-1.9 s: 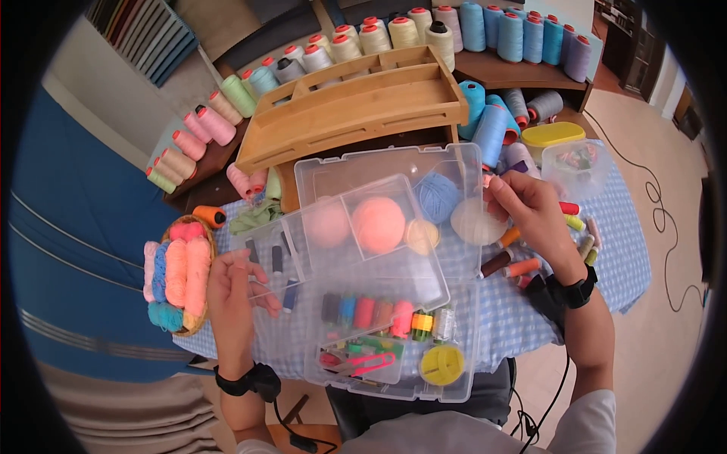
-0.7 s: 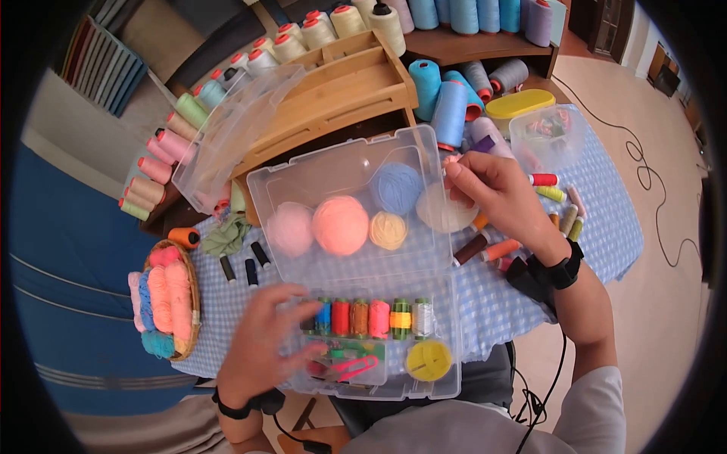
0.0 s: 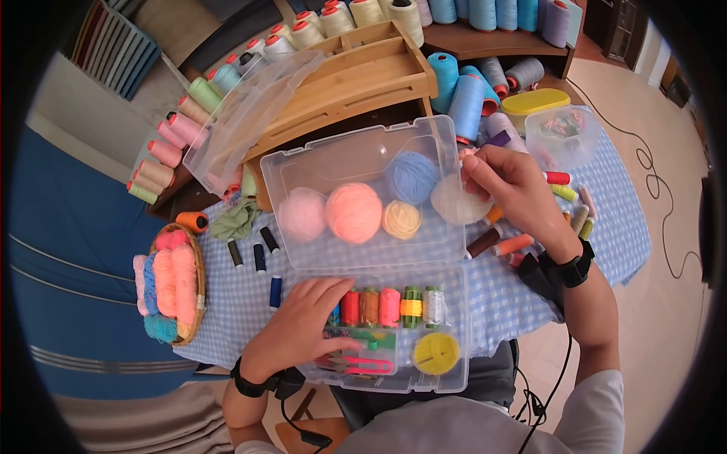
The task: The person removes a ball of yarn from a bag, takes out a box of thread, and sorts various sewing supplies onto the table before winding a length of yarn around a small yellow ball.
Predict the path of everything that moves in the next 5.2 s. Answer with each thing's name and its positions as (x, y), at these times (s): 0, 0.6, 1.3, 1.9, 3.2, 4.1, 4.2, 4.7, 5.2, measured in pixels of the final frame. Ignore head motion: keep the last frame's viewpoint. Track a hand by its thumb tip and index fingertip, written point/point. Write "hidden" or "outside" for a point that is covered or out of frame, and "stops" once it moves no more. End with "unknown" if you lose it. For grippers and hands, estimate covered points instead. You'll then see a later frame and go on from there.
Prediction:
pack of colorful thread spools: (378, 308) (374, 305) (355, 294) (238, 246) (237, 259) stops
pink thread snips: (361, 364) (361, 364) (361, 364) (361, 364) (346, 313) (272, 261) stops
small clear case of sewing notions: (357, 351) (357, 351) (357, 351) (357, 351) (357, 351) (357, 351) (357, 351) (360, 338) (255, 283)
left hand: (357, 349)/(352, 282) (350, 328)/(343, 293) (329, 322)/(325, 281) (243, 273)/(220, 251) (348, 332)/(353, 305) (308, 339)/(299, 311) (346, 373)/(345, 337) (365, 362)/(369, 307) (275, 311)/(255, 252)

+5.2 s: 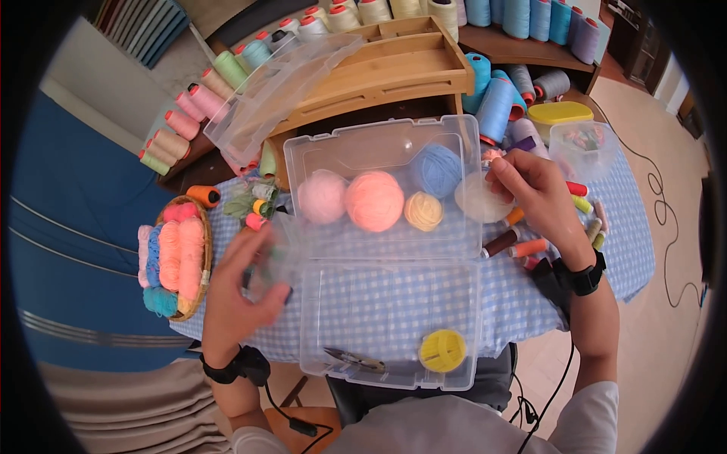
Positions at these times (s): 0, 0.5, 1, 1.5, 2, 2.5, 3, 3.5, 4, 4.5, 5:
clear plastic box with hinged lid: (389, 259) (389, 259) (389, 259) (389, 259) (389, 259) (389, 259) (389, 259) (389, 259) (389, 259) (375, 268) (366, 273)
small clear case of sewing notions: (270, 261) (278, 246) stops
metal thread snips: (356, 360) (356, 360) (362, 362) (371, 334) (243, 293) (307, 276) (437, 264) (528, 145) (508, 170) (501, 170) (501, 170)
left hand: (288, 291)/(274, 228) (259, 240)/(239, 216) (343, 370)/(351, 347) (356, 340)/(357, 327) (243, 297)/(239, 294) (285, 274)/(275, 269) (439, 270)/(431, 256) (291, 224)/(287, 212) (272, 193)/(277, 193) (314, 212)/(300, 195) (301, 217)/(288, 202)
right hand: (494, 161)/(491, 178) (494, 163)/(493, 181) (494, 163)/(492, 180) (494, 165)/(493, 181) (490, 164)/(490, 180) (494, 190)/(491, 191) (468, 279)/(464, 256) (536, 157)/(538, 161) (524, 166)/(526, 165) (447, 372)/(419, 348) (430, 360)/(418, 335)

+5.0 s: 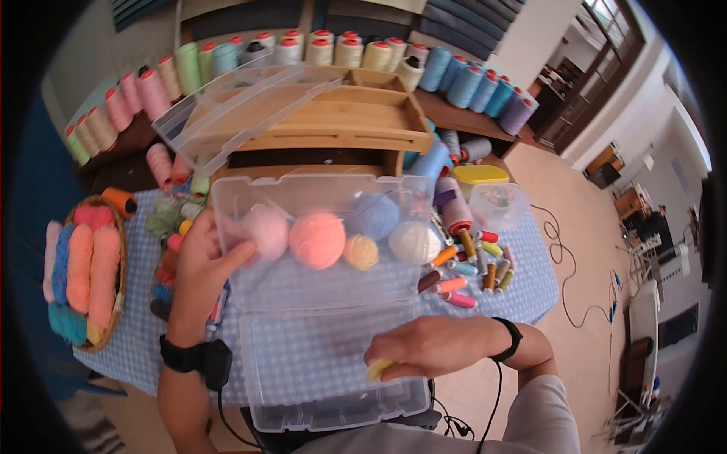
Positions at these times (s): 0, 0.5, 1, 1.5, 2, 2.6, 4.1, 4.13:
clear plastic box with hinged lid: (329, 306) (330, 319) (333, 355) (337, 359) (325, 309) (323, 88) (317, 87) (317, 87)
round yellow needle case: (384, 368) (490, 253) (462, 246) stops
left hand: (251, 246)/(237, 227) (205, 277)/(211, 246) (235, 411)/(282, 347) (273, 421)/(276, 348) (248, 289)/(260, 298) (81, 47)/(126, 58) (60, 230)/(46, 219) (58, 237)/(44, 227)
right hand: (392, 383)/(376, 363) (490, 249)/(489, 239) (468, 305)/(458, 278) (432, 342)/(411, 312) (430, 325)/(406, 312) (459, 317)/(406, 323) (432, 377)/(413, 355) (428, 377)/(409, 354)

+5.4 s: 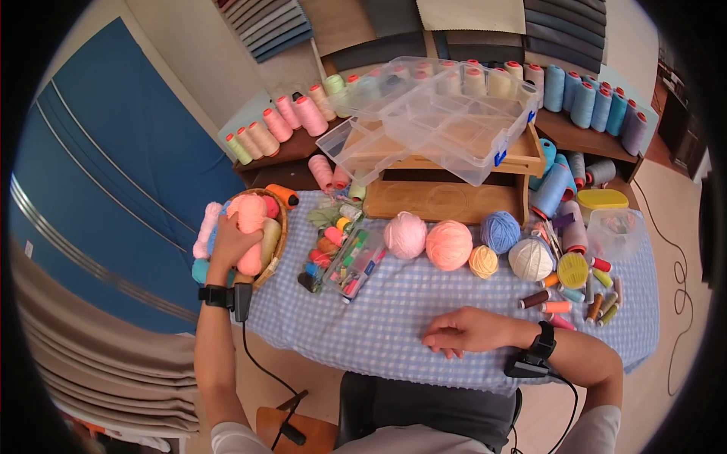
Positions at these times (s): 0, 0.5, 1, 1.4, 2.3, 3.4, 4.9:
blue yarn skein: (218, 236) (306, 247) (438, 259) (429, 244) (438, 284) stops
thick peach yarn skein: (236, 221) (279, 255) (477, 308) (455, 329) stops
fine peach yarn skein: (250, 233) (278, 202) (469, 327) (428, 311) (292, 228) (320, 209) (320, 209)
cream thread cone: (269, 243) (269, 243) (269, 243) (269, 243) hidden (260, 245) (339, 184)
left hand: (260, 233)/(244, 213) (284, 225)/(268, 194) (448, 355)/(478, 297) (429, 346)/(444, 278) (277, 205)/(287, 204) (263, 252)/(235, 239) (314, 170)/(304, 171)
right hand: (429, 343)/(430, 349) (430, 342)/(429, 348) (434, 373)/(425, 356) (428, 367)/(430, 352) (427, 421)/(429, 411) (424, 407)/(427, 400) (424, 406)/(430, 401)

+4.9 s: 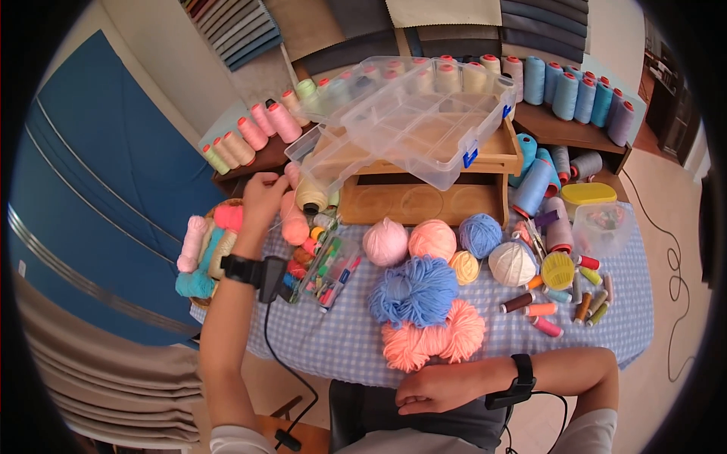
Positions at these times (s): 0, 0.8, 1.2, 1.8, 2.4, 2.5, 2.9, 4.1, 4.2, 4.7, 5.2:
teal yarn skein: (194, 285) (203, 283) (214, 236) (314, 278) (504, 181) (565, 139) (567, 172) stops
light pink yarn skein: (192, 243) (192, 243) (192, 243) (192, 243) (192, 243) (192, 243) (192, 243) (192, 243) (196, 242) (198, 230) (426, 316)
left hand: (286, 179)/(277, 180) (206, 298)/(200, 269) (213, 212)/(211, 215) (316, 286)/(303, 229) (392, 270)/(407, 236) (384, 273)/(399, 250) (395, 275)/(392, 259) (221, 226)/(208, 221) (213, 232)/(190, 226) (204, 245)/(193, 241) (411, 342)/(414, 302)
right hand: (404, 415)/(411, 409) (401, 412)/(405, 406) (402, 412)/(406, 407) (400, 420)/(412, 410) (507, 237)/(537, 196) (558, 180)/(584, 166) (568, 168)/(590, 181) (519, 330)/(517, 337) (517, 330)/(516, 336) (513, 335)/(513, 336) (514, 349)/(514, 334)

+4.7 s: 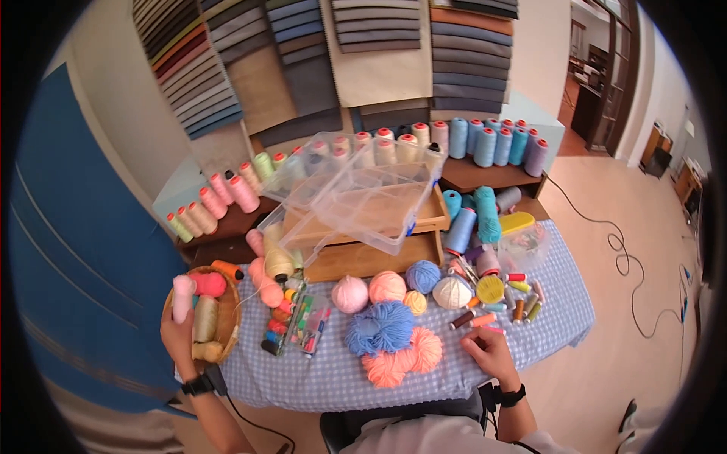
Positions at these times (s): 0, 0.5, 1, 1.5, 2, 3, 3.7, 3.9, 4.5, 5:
light pink yarn skein: (182, 300) (394, 341) (529, 316) (554, 283) (556, 292) stops
pale beige thread cone: (206, 318) (206, 318) (206, 318) (206, 318) (206, 318) (209, 316) (234, 222) (258, 226) (258, 234) (258, 234)
small pale yellow yarn skein: (207, 351) (207, 351) (207, 351) (207, 351) (207, 351) (207, 351) (207, 351) (207, 351) (207, 351) (210, 335)
left hand: (190, 313)/(177, 310) (392, 360)/(386, 334) (431, 414)/(445, 377) (388, 428)/(407, 407) (302, 400)/(314, 384) (215, 321)/(202, 318) (244, 239)/(220, 221) (263, 247)/(241, 224) (200, 322)/(190, 314) (222, 348)/(207, 334)
right hand: (464, 342)/(465, 343) (467, 351)/(464, 341) (523, 321)/(528, 302) (540, 291)/(566, 278) (561, 301)/(575, 290) (472, 337)/(479, 342) stops

